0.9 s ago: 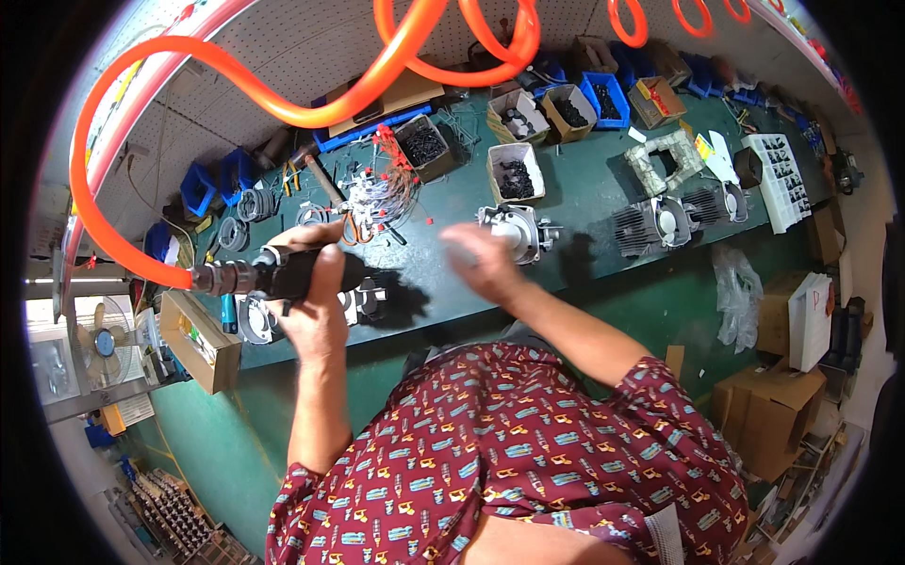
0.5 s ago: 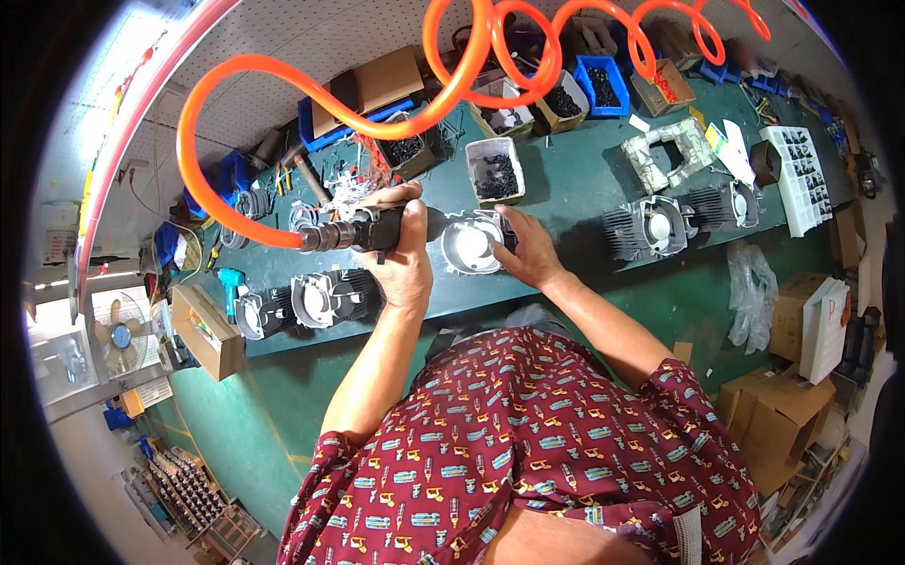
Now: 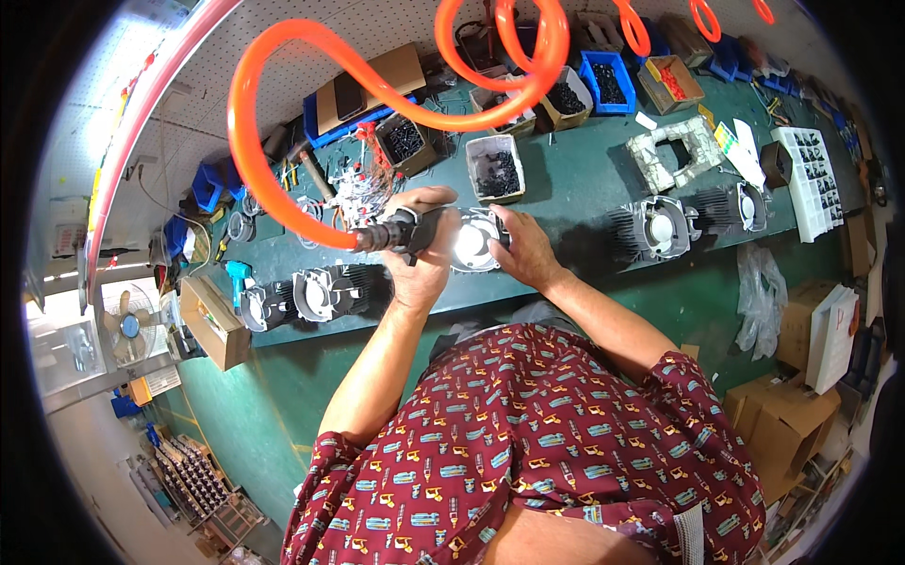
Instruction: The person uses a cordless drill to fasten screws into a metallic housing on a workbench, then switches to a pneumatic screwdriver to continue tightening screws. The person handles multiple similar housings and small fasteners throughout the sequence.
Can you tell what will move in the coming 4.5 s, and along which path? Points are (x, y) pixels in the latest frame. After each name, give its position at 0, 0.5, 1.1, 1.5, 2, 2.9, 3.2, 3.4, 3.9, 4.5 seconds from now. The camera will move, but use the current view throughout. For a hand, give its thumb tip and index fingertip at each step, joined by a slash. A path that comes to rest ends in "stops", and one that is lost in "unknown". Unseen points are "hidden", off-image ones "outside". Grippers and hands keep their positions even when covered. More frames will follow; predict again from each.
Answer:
black pneumatic screwdriver with orange coiled hose: (407, 232) (433, 191) (375, 252) (370, 285) (429, 307) (404, 279) (404, 277) (406, 280) (403, 281) (467, 275)
left hand: (452, 215)/(434, 198) (470, 195)/(470, 176) (427, 240)/(409, 218) (416, 270)/(397, 256) (460, 288)/(453, 277) (453, 266)/(430, 251) (455, 264)/(432, 249) (456, 267)/(437, 252) (457, 268)/(438, 250) (497, 267)/(492, 259)

